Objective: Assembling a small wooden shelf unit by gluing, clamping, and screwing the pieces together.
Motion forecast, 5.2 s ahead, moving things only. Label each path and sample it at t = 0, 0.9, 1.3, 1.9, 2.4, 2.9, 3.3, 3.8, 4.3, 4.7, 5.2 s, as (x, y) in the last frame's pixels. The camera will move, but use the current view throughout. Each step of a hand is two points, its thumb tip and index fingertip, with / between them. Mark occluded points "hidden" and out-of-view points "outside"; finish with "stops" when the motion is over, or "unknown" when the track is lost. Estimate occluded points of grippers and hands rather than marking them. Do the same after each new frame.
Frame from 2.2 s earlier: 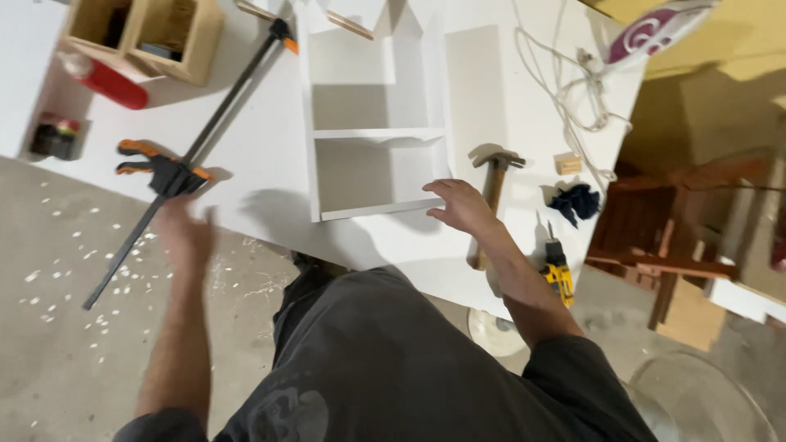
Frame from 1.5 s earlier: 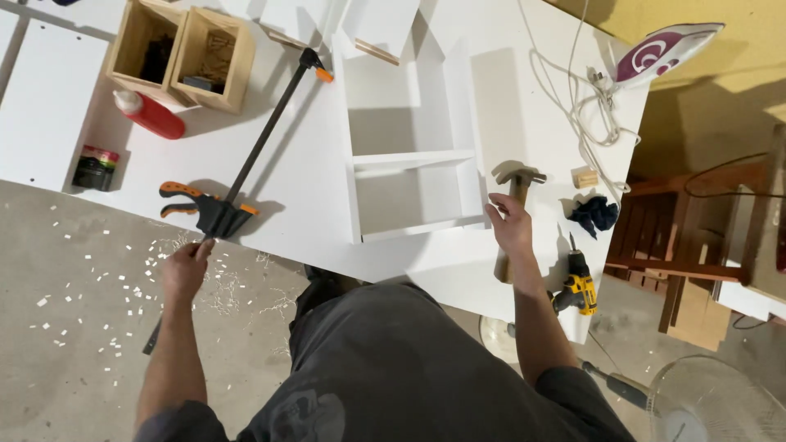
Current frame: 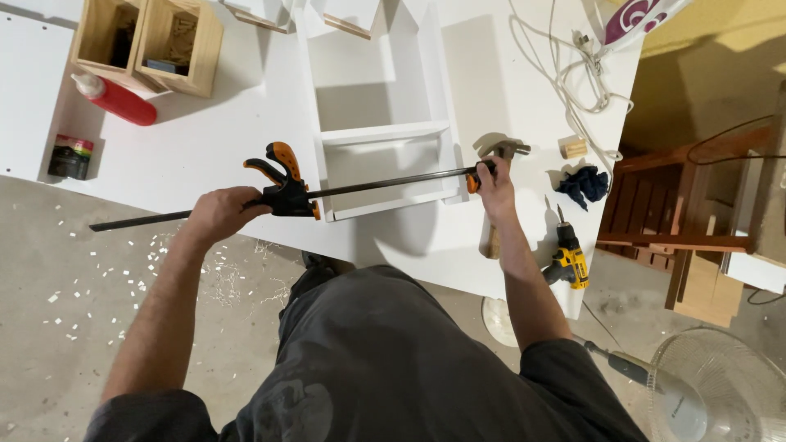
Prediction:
left hand: (266, 209)/(258, 203) (279, 213)/(274, 197) (280, 211)/(276, 196) (280, 212)/(277, 196) (281, 215)/(278, 202) (276, 222)/(271, 210) (278, 222)/(271, 213) (278, 224)/(270, 212) (277, 224)/(268, 207) (337, 239)/(338, 218) (337, 217)/(338, 218)
right hand: (480, 163)/(484, 159) (446, 206)/(442, 192) (449, 200)/(443, 193) (443, 211)/(443, 193) (255, 151)/(247, 174) (243, 180)/(255, 204) (247, 175)/(260, 205) (252, 174)/(267, 206) (357, 196)/(356, 185) (462, 211)/(457, 195) (456, 203)/(449, 189)

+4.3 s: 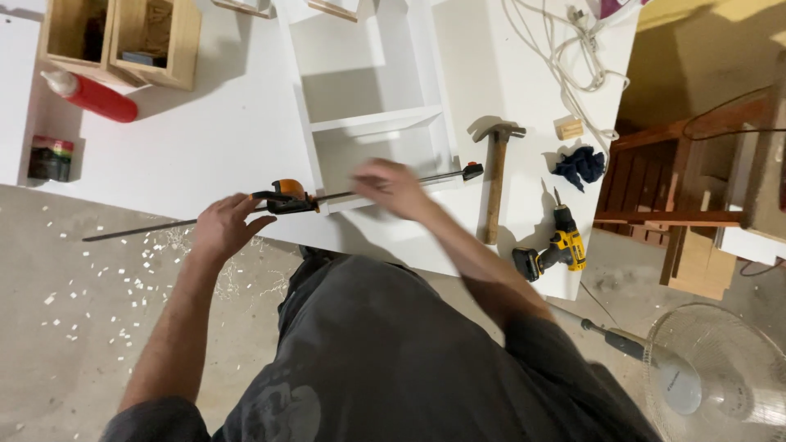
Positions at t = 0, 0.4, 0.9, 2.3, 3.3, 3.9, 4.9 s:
left hand: (271, 218)/(262, 201) (333, 231)/(334, 210) (333, 209)/(333, 209) (342, 203)/(343, 193) (339, 205)/(343, 191) (335, 205)/(344, 189) (368, 210)/(357, 192)
right hand: (352, 187)/(351, 176) (460, 197)/(455, 182) (453, 189)/(446, 175) (454, 187)/(446, 176) (455, 187)/(446, 175) (455, 190)/(448, 176) (404, 196)/(400, 166)

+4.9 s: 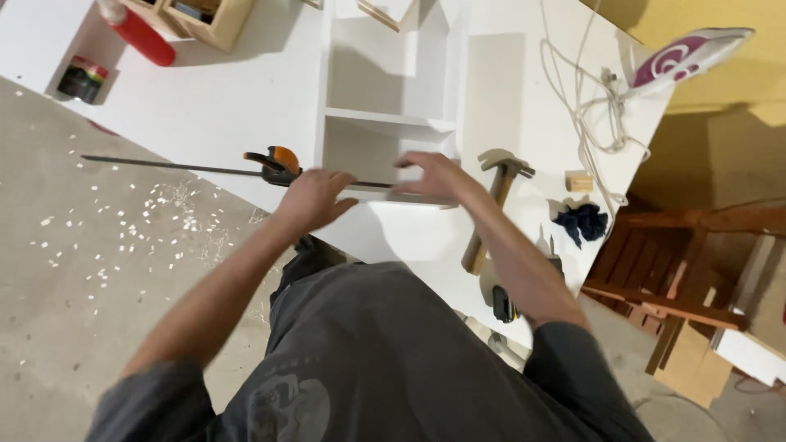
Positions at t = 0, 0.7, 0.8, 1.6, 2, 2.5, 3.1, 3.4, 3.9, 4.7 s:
white panel with four holes: (39, 37) (39, 37) (39, 37) (39, 37) (48, 12) (10, 4) (59, 111) (170, 228) (269, 272) (231, 249)
small black box with red and green label: (82, 80) (82, 80) (82, 80) (82, 80) (82, 80) (82, 80) (82, 80) (82, 80) outside outside
left hand: (353, 201)/(348, 181) (203, 188)/(206, 178) (186, 175)/(191, 166) outside/(9, 93) (15, 70)/(25, 88) outside (13, 103)/(62, 80) (125, 198)/(138, 188) (111, 91)/(117, 75) outside
right hand: (390, 195)/(396, 167) (257, 135)/(268, 161) (256, 136)/(262, 164) (215, 110)/(216, 123) (40, 40)/(87, 47) (18, 8)/(56, 22) (65, 133)/(103, 136) (181, 249)/(194, 251) (266, 295)/(273, 294) (214, 289)/(192, 291)

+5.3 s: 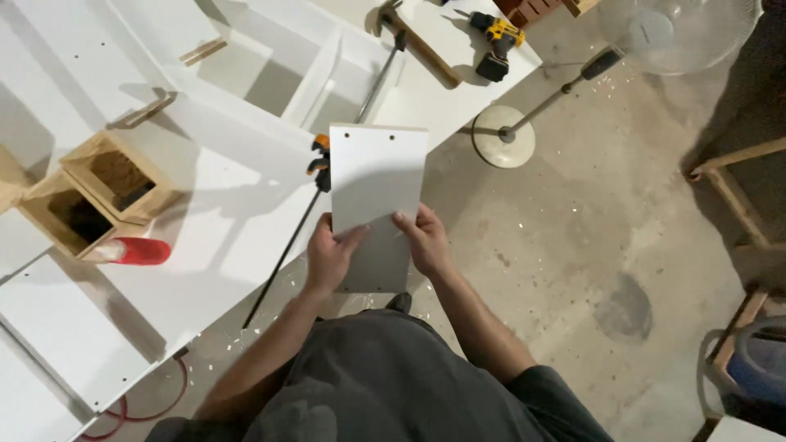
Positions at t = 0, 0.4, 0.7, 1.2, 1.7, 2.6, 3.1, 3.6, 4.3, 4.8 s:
white panel with four holes: (375, 211) (458, 195) (466, 155) (449, 89) (434, 48) (391, 118) (388, 103) (382, 112) (392, 108) (392, 108)
left hand: (377, 230)/(347, 218) (459, 202)/(436, 203) (459, 165)/(436, 167) (447, 99)/(421, 110) (445, 50)/(427, 69) (376, 164)/(359, 172) (368, 160)/(352, 166) (362, 163)/(353, 172) (335, 226)/(326, 226) (83, 238)/(82, 238)
right hand: (397, 214)/(399, 214) (474, 182)/(474, 175) (494, 117)/(490, 115) (478, 60)/(476, 62) (477, 98)/(474, 93) (402, 110)/(394, 105) (417, 78)/(422, 57) (401, 81)/(401, 72) (429, 109)/(428, 110) (341, 225)/(339, 223)

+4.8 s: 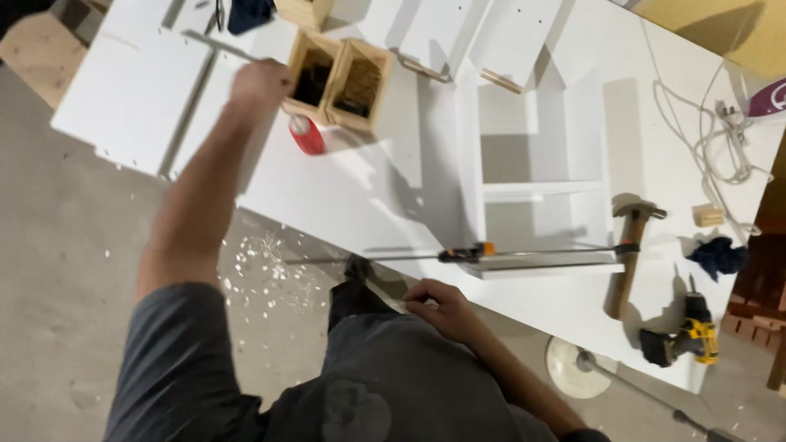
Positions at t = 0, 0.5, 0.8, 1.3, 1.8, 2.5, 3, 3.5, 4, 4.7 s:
black screw: hidden hidden hidden hidden hidden hidden (586, 321) (579, 309) stops
black screw: hidden hidden hidden hidden hidden hidden (560, 313) (554, 300) (554, 298) hidden
left hand: (285, 86)/(285, 84) (312, 82)/(309, 89) (306, 75)/(303, 84) (308, 75)/(304, 77) (344, 80)/(348, 61) (550, 259)/(545, 244) (560, 309)/(560, 300) (556, 298)/(555, 287) (557, 294)/(556, 282) (560, 295)/(560, 282)
right hand: (407, 304)/(408, 301) (352, 251)/(353, 246) (350, 239)/(350, 234) (351, 232)/(353, 227) (373, 180)/(378, 172) (598, 303)/(616, 293) (598, 285)/(602, 282) (599, 280)/(602, 277) (602, 277)/(585, 279) (563, 299)/(560, 293)

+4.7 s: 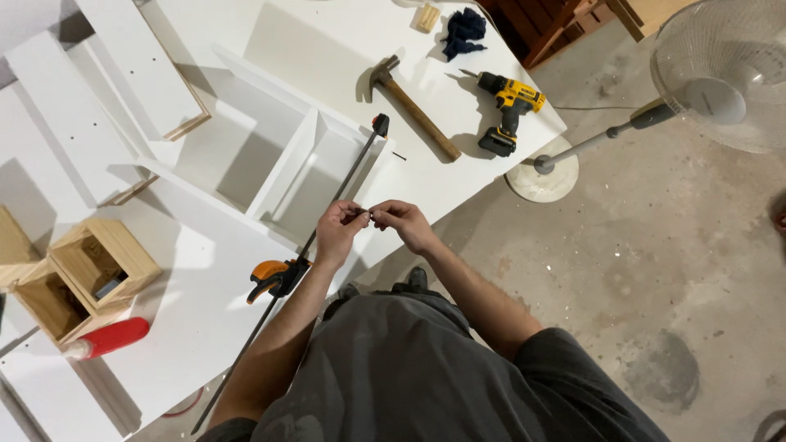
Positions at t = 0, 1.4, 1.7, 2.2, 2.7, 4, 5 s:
black screw: (371, 216) (398, 163) stops
black screw: hidden (374, 220) (374, 220) (374, 214) (391, 213) (334, 269) (336, 271)
black screw: hidden hidden hidden hidden (377, 224) (376, 230) (357, 275)
left hand: (369, 215)/(359, 208) (372, 217)/(363, 207) (372, 217)/(364, 210) (376, 216)/(366, 206) (377, 224)/(369, 205) (372, 227)/(364, 212) (379, 239)/(378, 228)
right hand: (374, 215)/(371, 212) (406, 158)/(397, 173) (408, 157)/(394, 173) (379, 223)/(373, 203) (389, 213)/(387, 208) (341, 267)/(337, 276) (361, 269)/(364, 265)

